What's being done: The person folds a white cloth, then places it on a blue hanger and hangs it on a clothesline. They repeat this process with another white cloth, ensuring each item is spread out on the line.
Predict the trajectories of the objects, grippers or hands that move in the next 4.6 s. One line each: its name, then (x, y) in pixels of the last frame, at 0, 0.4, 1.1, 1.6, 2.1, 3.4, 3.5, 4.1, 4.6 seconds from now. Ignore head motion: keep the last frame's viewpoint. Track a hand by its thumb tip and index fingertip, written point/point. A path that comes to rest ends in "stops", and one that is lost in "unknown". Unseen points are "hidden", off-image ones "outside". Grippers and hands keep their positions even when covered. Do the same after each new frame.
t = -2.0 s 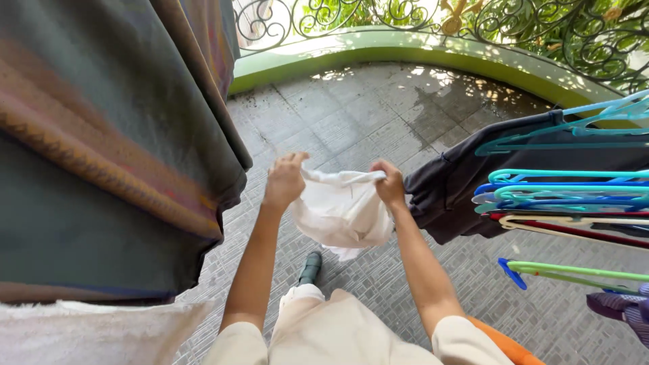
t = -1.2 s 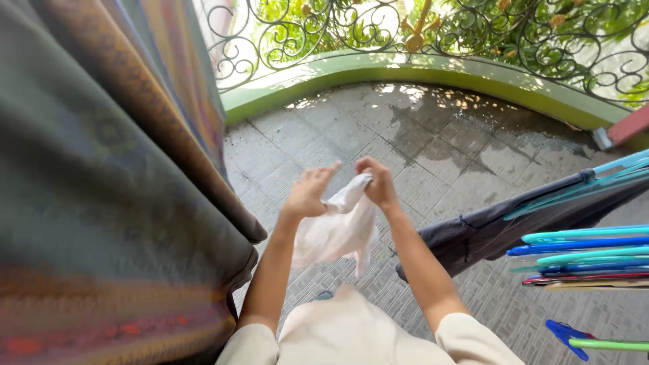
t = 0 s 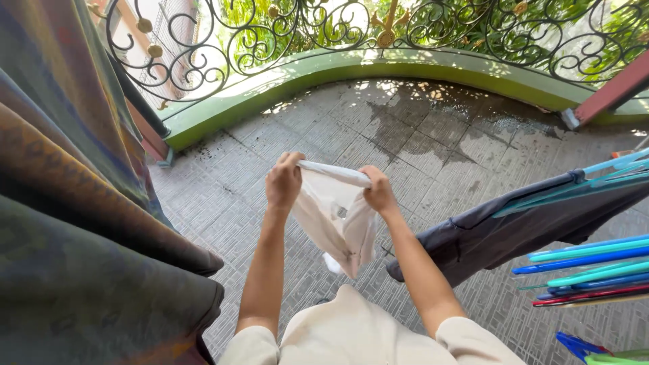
small white shirt: (337, 215) (343, 226) (352, 184) (358, 245) (342, 207) (348, 207) (348, 203) (325, 206) (338, 235)
left hand: (296, 167)/(305, 161) (336, 205)/(340, 195) (339, 181)/(340, 149) (346, 255)/(371, 247) (337, 194)/(336, 166) (352, 163)/(351, 161) (348, 159)/(347, 156) (273, 151)/(279, 146) (334, 188)/(340, 172)
right hand: (367, 181)/(357, 174) (362, 174)/(351, 171) (373, 248)/(356, 234) (357, 206)/(357, 189) (352, 199)/(341, 166) (374, 173)/(369, 169) (374, 172)/(370, 168) (369, 193)/(368, 169) (336, 181)/(335, 183)

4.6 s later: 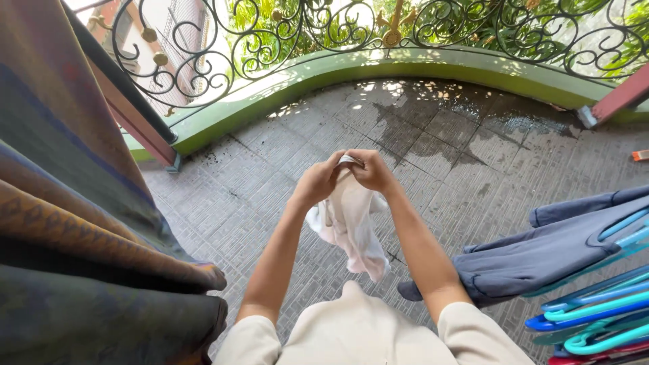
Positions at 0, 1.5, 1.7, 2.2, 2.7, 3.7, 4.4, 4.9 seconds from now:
small white shirt: (348, 218) (333, 211) (326, 201) (326, 187) (325, 217) (310, 185) (319, 206) (344, 227)
left hand: (343, 171)/(348, 154) (335, 171)/(338, 164) (324, 141)/(327, 138) (295, 140)/(288, 136) (319, 165)/(323, 158) (289, 146)/(288, 160) (295, 157)/(302, 154) (379, 191)/(387, 182)
right hand: (345, 164)/(344, 166) (373, 172)/(365, 143) (334, 185)/(341, 164) (368, 171)/(362, 169) (333, 161)/(323, 161) (354, 183)/(346, 184) (382, 172)/(384, 174) (377, 196)/(375, 181)

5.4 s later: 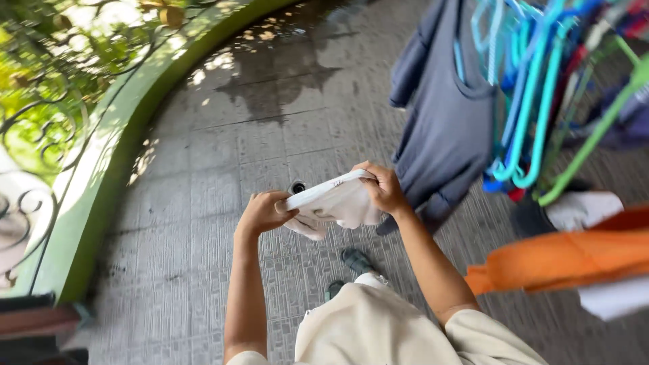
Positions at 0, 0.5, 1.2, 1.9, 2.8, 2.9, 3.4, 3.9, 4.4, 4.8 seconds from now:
small white shirt: (335, 203) (384, 266) (450, 294) (419, 266) (405, 233) (403, 235) (404, 239) (375, 256) (350, 268) (358, 282)
light blue hanger: hidden hidden (487, 149) (487, 149) (498, 91) (501, 92) (510, 100) (477, 146) (449, 171) (458, 198)
left hand: (296, 214)/(292, 204) (348, 256)/(344, 255) (433, 253)/(443, 237) (445, 185)/(460, 166) (460, 182)/(460, 177) (465, 183)/(465, 177) (465, 177)/(470, 177) (437, 229)/(439, 220) (402, 263)/(419, 243) (397, 259)/(417, 243)
right hand: (360, 172)/(353, 173) (448, 245)/(446, 239) (515, 252)/(507, 244) (469, 256)/(458, 246) (477, 216)/(467, 200) (477, 217)/(467, 201) (475, 223)/(463, 207) (448, 230)/(439, 203) (407, 241)/(403, 232) (439, 265)/(433, 257)

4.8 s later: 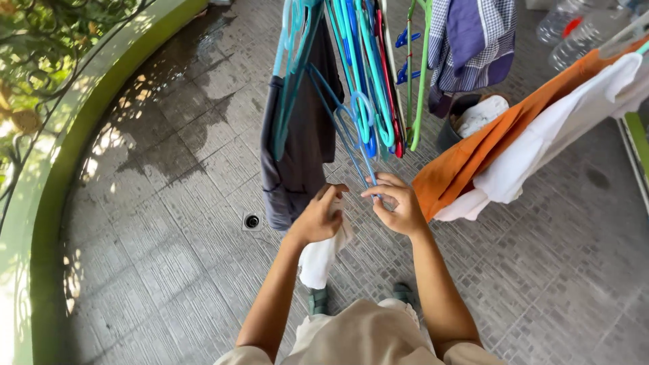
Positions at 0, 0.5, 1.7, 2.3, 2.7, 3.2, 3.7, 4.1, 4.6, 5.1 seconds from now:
small white shirt: (322, 251) (367, 232) (373, 289) (348, 316) outside (264, 359) (238, 308) (254, 272) (257, 275) (232, 264)
light blue hanger: (355, 137) (369, 172) (398, 217) (349, 230) (297, 268) (172, 284) (111, 302) (181, 270) (189, 269) (192, 257)
left hand: (343, 214)/(349, 191) (347, 226)/(359, 206) (338, 257)/(348, 251) (306, 300)/(311, 295) (273, 320)/(274, 304) (179, 322)/(166, 313) (134, 336)/(117, 332) (199, 308)/(191, 303) (211, 299)/(216, 291) (207, 282)/(215, 292)
right hand: (376, 198)/(366, 195) (420, 184)/(402, 177) (430, 213)/(442, 213) (369, 198)/(382, 191) (302, 214)/(312, 208) (259, 298)/(244, 304) (234, 266)/(210, 274) (194, 234)/(199, 236) (190, 223)/(198, 224) (188, 204)/(207, 201)

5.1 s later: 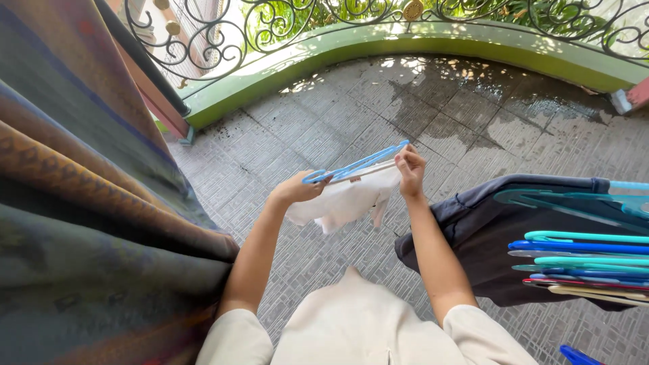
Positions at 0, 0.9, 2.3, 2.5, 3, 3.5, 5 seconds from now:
small white shirt: (345, 201) (346, 207) (346, 215) (348, 205) (327, 202) (339, 175) (349, 195)
light blue hanger: (350, 167) (341, 175) (358, 154) (365, 143) (372, 144) (369, 138) (372, 154)
left hand: (328, 183)/(320, 190) (324, 173)/(313, 185) (300, 163)/(304, 154) (306, 166)/(310, 156) (344, 187)/(347, 172) (355, 207)/(365, 192) (337, 181)/(339, 174)
right hand: (396, 153)/(401, 168) (406, 159)/(407, 170) (378, 155)/(374, 158) (388, 131)/(385, 128) (366, 147)/(368, 132) (377, 134)/(379, 121) (384, 141)/(397, 121)

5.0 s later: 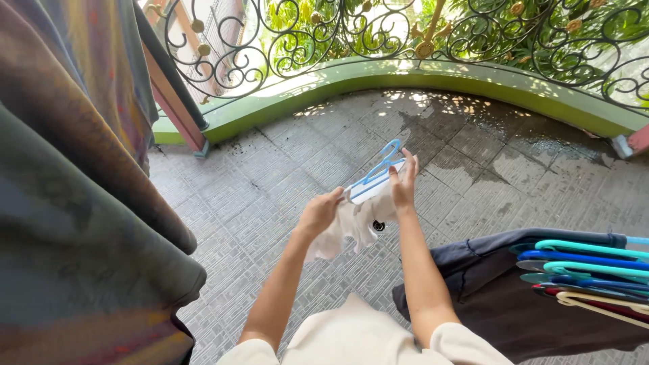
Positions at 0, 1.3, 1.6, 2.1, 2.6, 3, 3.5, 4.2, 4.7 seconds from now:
small white shirt: (353, 215) (342, 209) (342, 230) (328, 245) (316, 210) (344, 214) (334, 227) (344, 293) (334, 279)
light blue hanger: (377, 177) (357, 169) (352, 177) (380, 200) (349, 178) (372, 188) (365, 214) (344, 224) (365, 237)
left hand: (342, 201)/(344, 194) (322, 147)/(326, 142) (325, 157)/(325, 155) (353, 255)/(351, 250) (301, 175)/(309, 177) (355, 161)/(357, 143) (372, 231)/(363, 201) (344, 224)/(362, 236) (352, 265)/(360, 245)
right hand: (389, 166)/(402, 149) (390, 202)/(394, 198) (377, 210)/(381, 201) (386, 167)/(378, 164) (394, 190)/(391, 189) (377, 238)/(377, 230) (371, 238)/(364, 236) (350, 272)/(351, 252) (360, 295)/(379, 259)

